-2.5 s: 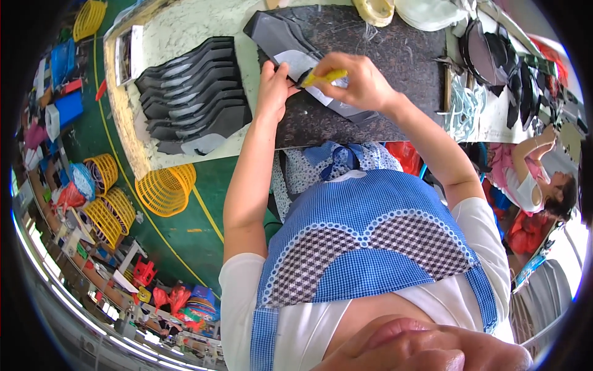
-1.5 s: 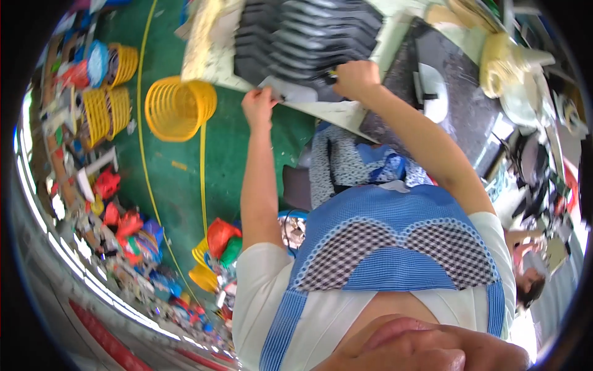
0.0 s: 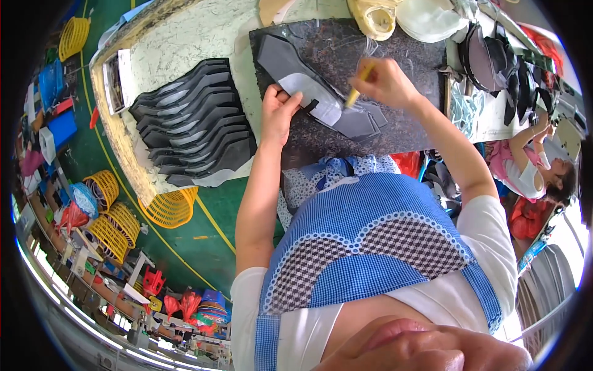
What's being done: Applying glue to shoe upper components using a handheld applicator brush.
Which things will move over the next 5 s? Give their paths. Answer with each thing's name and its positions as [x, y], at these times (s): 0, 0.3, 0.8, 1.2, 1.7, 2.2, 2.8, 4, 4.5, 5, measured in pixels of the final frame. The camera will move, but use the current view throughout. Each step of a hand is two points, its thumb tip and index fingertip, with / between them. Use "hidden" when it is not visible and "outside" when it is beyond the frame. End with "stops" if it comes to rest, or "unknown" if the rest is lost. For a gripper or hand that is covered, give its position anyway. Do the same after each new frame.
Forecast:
yellow glue brush: [359, 83] [381, 95] [366, 92] [300, 119] [238, 145] [413, 42] [331, 61] [359, 91] [272, 159] [244, 138]
black and grey shoe upper: [313, 97] [316, 93] [313, 97] [237, 188] [223, 172] [218, 181] [218, 181] [218, 181] [218, 181] hidden
black and grey shoe upper: hidden hidden hidden [316, 101] [316, 101] [316, 101] [319, 102] [314, 107] [240, 198] [236, 165]
left hand: [301, 92]/[294, 82] [301, 86]/[300, 75] [292, 84]/[298, 77] [217, 184]/[218, 158] [212, 175]/[197, 185] [192, 200]/[182, 207] [313, 100]/[292, 93] [291, 91]/[296, 85] [222, 210]/[218, 197] [217, 174]/[204, 182]
right hand: [348, 71]/[357, 72] [373, 93]/[379, 88] [358, 84]/[351, 74] [303, 132]/[300, 118] [256, 141]/[258, 133] [418, 35]/[414, 37] [336, 40]/[336, 45] [363, 97]/[350, 85] [278, 169]/[284, 151] [262, 135]/[264, 126]

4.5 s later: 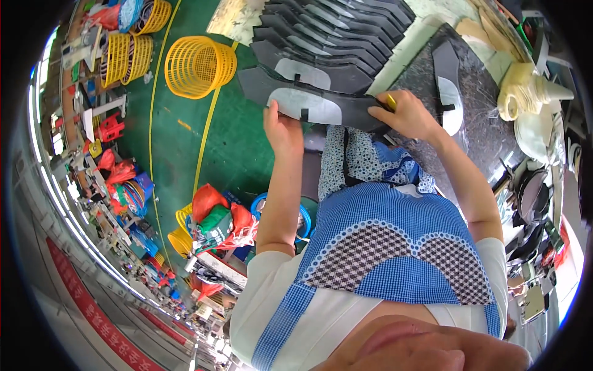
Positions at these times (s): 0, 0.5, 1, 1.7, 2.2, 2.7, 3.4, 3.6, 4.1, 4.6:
yellow glue brush: [390, 100] [365, 68] [522, 119] stops
black and grey shoe upper: [306, 105] [312, 83] [292, 84] hidden hidden hidden hidden hidden hidden hidden
overlapping row of shoe uppers: [332, 37] [332, 37] [332, 37] [328, 26] [327, 24] [332, 28] outside outside outside outside
left hand: [275, 99]/[281, 88] [287, 74]/[264, 71] [260, 81]/[284, 81] [284, 87]/[293, 78] [288, 91]/[296, 79] [296, 90]/[303, 73] [223, 29]/outside outside [230, 8]/outside [222, 6]/outside
right hand: [374, 114]/[383, 108] [370, 82]/[375, 79] [534, 127]/[527, 123] [407, 11]/[408, 17] [396, 26]/[388, 22] [407, 31]/[396, 29] outside outside outside outside

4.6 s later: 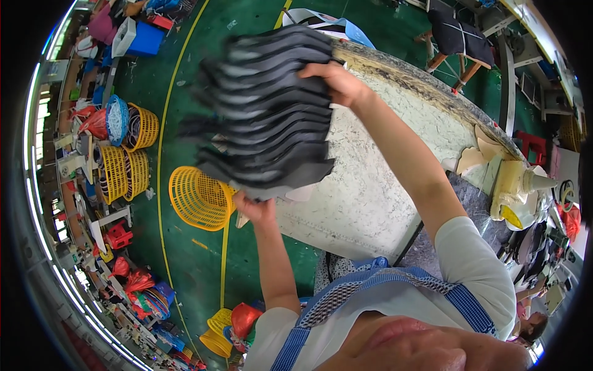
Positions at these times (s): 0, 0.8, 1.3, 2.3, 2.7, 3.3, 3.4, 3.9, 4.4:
overlapping row of shoe uppers: [269, 109] [294, 104] [298, 94] [295, 93] [297, 99] [300, 103] [301, 101] [297, 110] [296, 109]
left hand: [242, 188]/[242, 170] [253, 175]/[261, 161] [236, 57]/[240, 46] [259, 21]/[258, 24] [231, 30]/[228, 29] [234, 137]/[231, 111] [239, 142]/[240, 122] [237, 121]/[231, 111] [241, 161]/[235, 154]
right hand: [304, 74]/[293, 70] [364, 67]/[350, 71] [384, 54]/[391, 43] [354, 43]/[358, 40] [379, 41]/[385, 32] [342, 153]/[345, 145] [342, 149]/[344, 141] stops

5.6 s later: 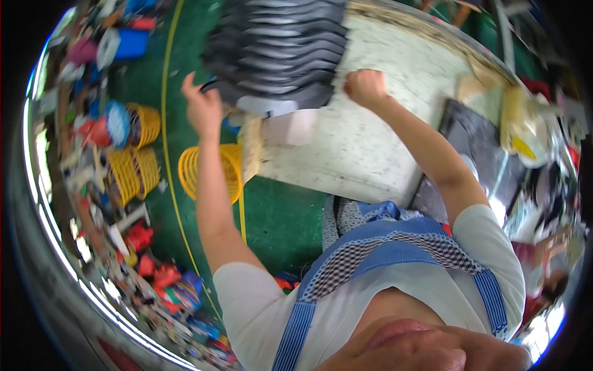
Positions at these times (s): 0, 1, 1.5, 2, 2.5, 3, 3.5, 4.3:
overlapping row of shoe uppers: [278, 54] [341, 66] stops
round blue plastic basket: hidden [487, 259] [487, 259] [470, 248] [456, 242] [464, 247] stops
left hand: [210, 89]/[196, 77] [483, 241]/[481, 232] [469, 213]/[467, 208] [467, 207]/[466, 205] [470, 207]/[468, 204] [468, 207]/[469, 202] [467, 207]/[466, 204] [468, 243]/[470, 238]
right hand: [346, 89]/[352, 88] [469, 240]/[459, 235] [460, 266]/[467, 263] [439, 256]/[436, 254] [426, 232]/[424, 225] [443, 252]/[450, 249] [463, 256]/[471, 250] [482, 258]/[483, 259]

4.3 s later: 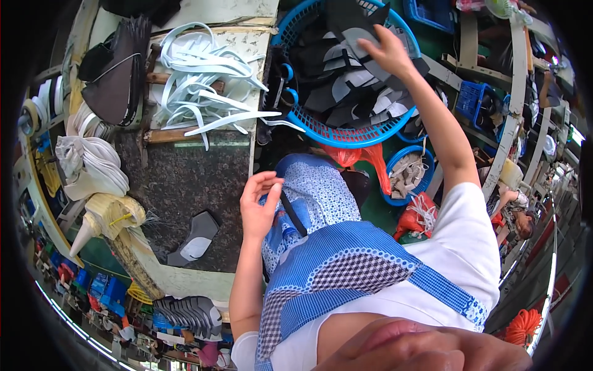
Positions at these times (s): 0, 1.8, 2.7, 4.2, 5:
bundle of shoe uppers: [350, 58] [344, 65] [336, 62] [341, 72] [306, 68]
left hand: [282, 185]/[276, 172] [183, 268]/[188, 271] [330, 98]/[323, 90] [292, 142]/[295, 140] [315, 96]/[302, 82]
right hand: [360, 46]/[368, 34] [319, 107]/[325, 109] [344, 68]/[358, 65] [361, 82]/[340, 55] [356, 109]/[340, 73]

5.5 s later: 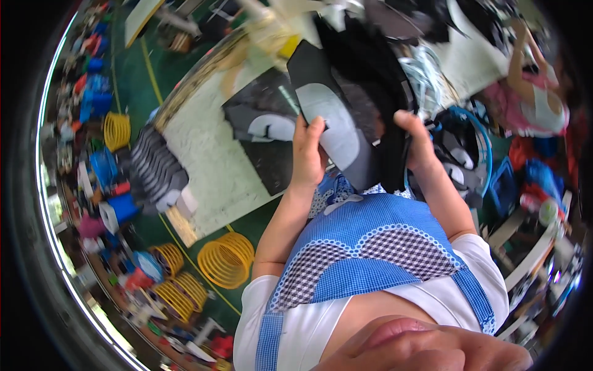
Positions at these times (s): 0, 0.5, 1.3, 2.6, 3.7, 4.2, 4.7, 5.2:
yellow glue brush: [290, 45] [290, 45] [293, 48] [305, 97] [296, 40] [281, 84] [285, 103] [325, 105]
bundle of shoe uppers: [352, 107] [262, 177] [286, 128] [293, 133] stops
black and grey shoe upper: hidden [265, 180] [282, 130] [278, 133] [252, 176] [230, 178] stops
left hand: [321, 119]/[323, 102] [252, 180]/[257, 165] [265, 124]/[255, 122] [270, 130]/[260, 136] [222, 174]/[225, 163] [256, 138]/[245, 137] [269, 132]/[261, 134] [264, 127]/[251, 123]
right hand: [402, 116]/[384, 106] [279, 202]/[265, 149] [304, 48]/[307, 38] [312, 105]/[315, 101] [305, 32]/[308, 33] [290, 70]/[298, 79] [292, 102]/[301, 101] [329, 106]/[334, 106]

